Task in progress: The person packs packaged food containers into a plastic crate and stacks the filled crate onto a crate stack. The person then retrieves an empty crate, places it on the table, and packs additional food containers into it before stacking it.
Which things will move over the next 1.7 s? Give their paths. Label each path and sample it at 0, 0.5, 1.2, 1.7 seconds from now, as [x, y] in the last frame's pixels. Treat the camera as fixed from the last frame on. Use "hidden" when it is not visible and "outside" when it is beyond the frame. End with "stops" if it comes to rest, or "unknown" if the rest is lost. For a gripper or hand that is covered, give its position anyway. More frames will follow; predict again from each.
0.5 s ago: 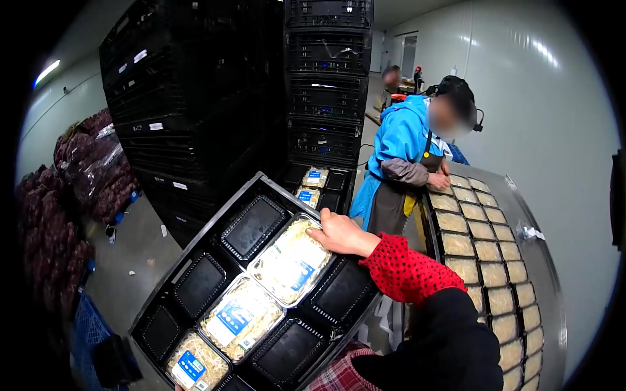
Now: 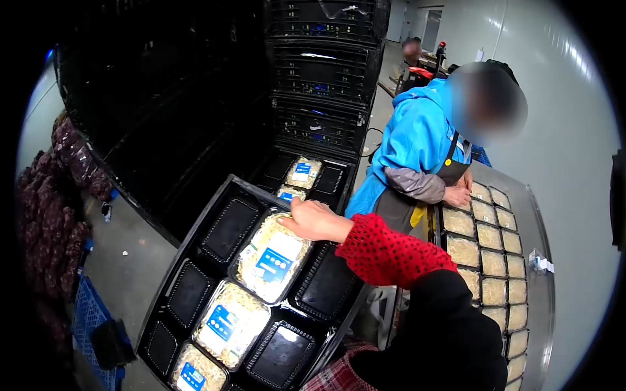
black plastic crate filled with food containers: [249, 298] [255, 297] [266, 295] [241, 283]

